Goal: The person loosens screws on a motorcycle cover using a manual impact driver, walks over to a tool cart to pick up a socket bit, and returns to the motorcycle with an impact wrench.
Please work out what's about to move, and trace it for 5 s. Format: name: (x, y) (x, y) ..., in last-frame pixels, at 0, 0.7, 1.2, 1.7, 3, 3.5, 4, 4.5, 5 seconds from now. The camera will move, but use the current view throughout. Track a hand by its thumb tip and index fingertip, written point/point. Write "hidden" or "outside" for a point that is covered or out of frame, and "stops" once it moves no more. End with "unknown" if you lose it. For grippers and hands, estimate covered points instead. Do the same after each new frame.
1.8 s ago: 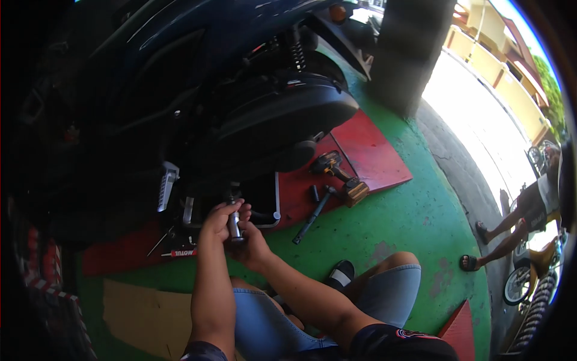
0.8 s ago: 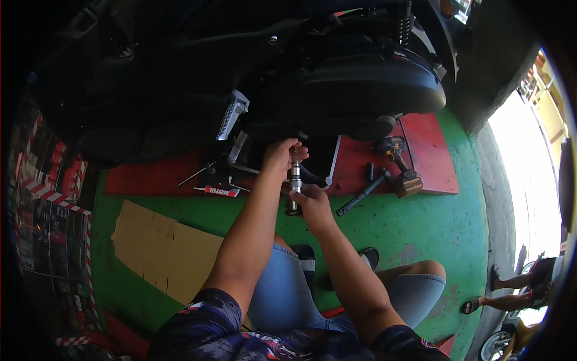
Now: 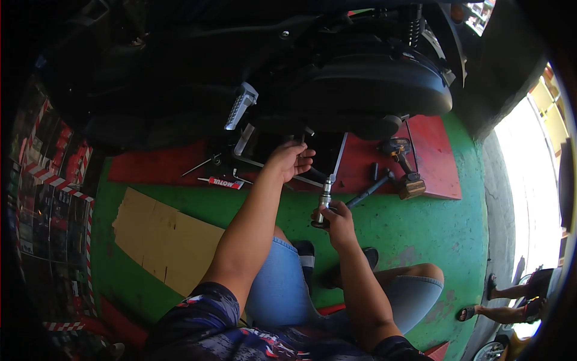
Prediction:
silver manual impact driver: (324, 204) (336, 189) (303, 193) (302, 192) (353, 254) (303, 225) (261, 151) (257, 142) (255, 138)
screwdriver bit: (301, 161) (300, 170) (273, 208) (258, 186) (316, 198) (279, 173) (264, 113) (260, 109) (259, 104)
left hand: (303, 145)/(306, 146) (294, 175)/(295, 177) (271, 213)/(271, 216) (261, 193)/(261, 193) (322, 201)/(327, 199) (284, 178)/(290, 179) (253, 164)/(254, 150) (253, 157)/(251, 143) (258, 155)/(239, 135)
right hand: (323, 206)/(324, 204) (326, 178)/(324, 174) (296, 191)/(298, 192) (295, 193)/(305, 189) (353, 264)/(349, 231) (306, 231)/(298, 215) (263, 148)/(261, 139) (260, 134)/(256, 129) (258, 130)/(250, 134)

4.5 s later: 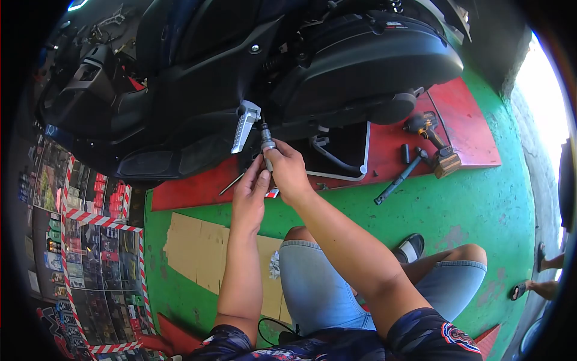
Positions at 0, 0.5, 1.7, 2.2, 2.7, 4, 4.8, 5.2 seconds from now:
silver manual impact driver: (269, 155) (264, 153) (257, 150) (262, 152) (256, 157) (259, 155) (255, 158) (261, 157)
left hand: (265, 172)/(263, 157) (269, 170)/(250, 153) (242, 157)/(266, 147) (278, 172)/(265, 171) (250, 172)/(284, 185) (255, 168)/(272, 174) (243, 172)/(271, 176) (271, 180)/(257, 180)
right hand: (268, 147)/(266, 143) (266, 145)/(260, 150) (257, 145)/(260, 144) (250, 151)/(270, 137) (254, 151)/(255, 152) (257, 149)/(253, 153) (262, 150)/(256, 153) (255, 155)/(257, 149)

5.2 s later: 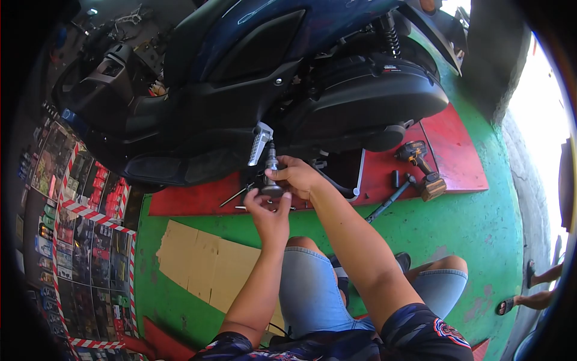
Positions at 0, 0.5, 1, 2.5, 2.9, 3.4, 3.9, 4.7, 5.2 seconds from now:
left hand: (279, 192)/(266, 191) (258, 181)/(282, 184) (279, 185)/(278, 188) (262, 185)/(280, 192) (275, 191)/(282, 197) (256, 187)/(280, 190) (279, 189)/(273, 191) (279, 190)/(272, 191) (271, 193)/(273, 195)

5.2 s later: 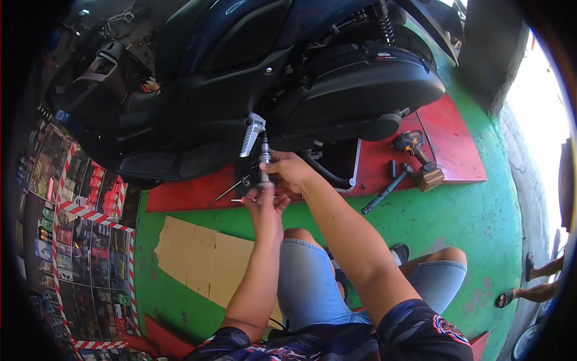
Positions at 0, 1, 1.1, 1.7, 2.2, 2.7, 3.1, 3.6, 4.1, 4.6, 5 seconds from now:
silver manual impact driver: (265, 168) (262, 169) (262, 168) (264, 169) (262, 169) (264, 169) (271, 171) (303, 202) (340, 247) (375, 247) (371, 249)
screwdriver bit: (265, 134) (264, 134) (264, 134) (264, 134) (264, 134) (265, 134) (268, 137) (289, 172) (331, 214) (365, 207) (357, 220)
small dark cover screw: hidden hidden hidden hidden hidden hidden hidden (281, 156) (328, 204) (288, 186) (298, 198)
left hand: (263, 185)/(267, 186) (250, 178)/(274, 184) (250, 180)/(276, 186) (251, 179)/(277, 185) (249, 180)/(276, 183) (248, 179)/(277, 185) (251, 184)/(276, 186) (274, 164)/(278, 157) (326, 195)/(329, 196) (293, 187)/(290, 187) (300, 197)/(296, 194)
right hand: (261, 161)/(259, 161) (263, 154)/(258, 163) (264, 157)/(259, 163) (264, 159)/(260, 160) (264, 155)/(259, 159) (262, 162)/(261, 162) (268, 169)/(269, 163) (302, 209)/(300, 196) (332, 218)/(325, 222) (368, 218)/(364, 224) (360, 227)/(360, 234)

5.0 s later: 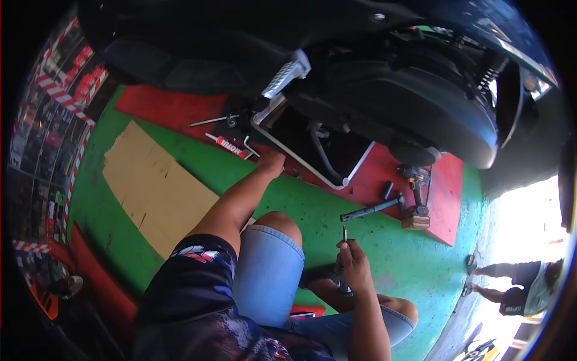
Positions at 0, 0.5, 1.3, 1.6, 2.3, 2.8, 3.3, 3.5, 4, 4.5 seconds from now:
silver manual impact driver: (344, 271) (320, 205) (296, 154) (294, 156) (287, 150) (282, 150) (283, 153) (284, 153) stops
screwdriver bit: (344, 234) (312, 163) (292, 123) (290, 122) (285, 119) (285, 121) (285, 123) (285, 123) (294, 122) (302, 120)
left hand: (283, 168)/(281, 162) (276, 182)/(276, 182) (295, 172)/(292, 169) (295, 172)/(292, 169) (286, 165)/(275, 162) (277, 153)/(279, 160) (271, 155)/(281, 159) (267, 155)/(286, 161) (291, 153)/(295, 162) (284, 154)/(286, 165)
right hand: (345, 244)/(340, 248) (313, 175)/(312, 182) (300, 124)/(292, 128) (297, 122)/(289, 127) (299, 118)/(288, 123) (282, 118)/(277, 129) (286, 130)/(280, 134) (289, 133)/(279, 135) (289, 126)/(288, 134) (282, 142)/(290, 136)

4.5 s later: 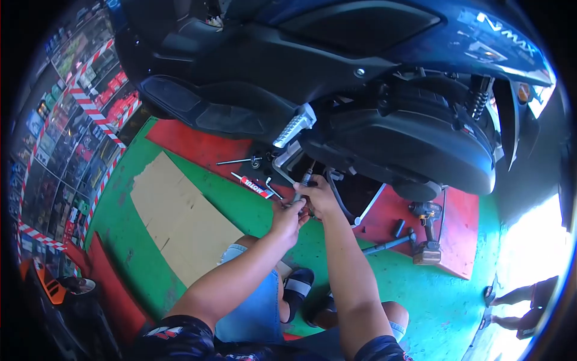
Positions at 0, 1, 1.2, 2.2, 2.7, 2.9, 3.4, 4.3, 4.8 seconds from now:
silver manual impact driver: (300, 191) (279, 203) (271, 188) (276, 197) stops
left hand: (296, 194)/(298, 204) (272, 202)/(275, 212) (268, 189)/(269, 196) (280, 196)/(268, 194) (280, 195)/(267, 195) (281, 195)/(268, 195) stops
right hand: (295, 184)/(303, 179) (312, 161)/(308, 164) stops

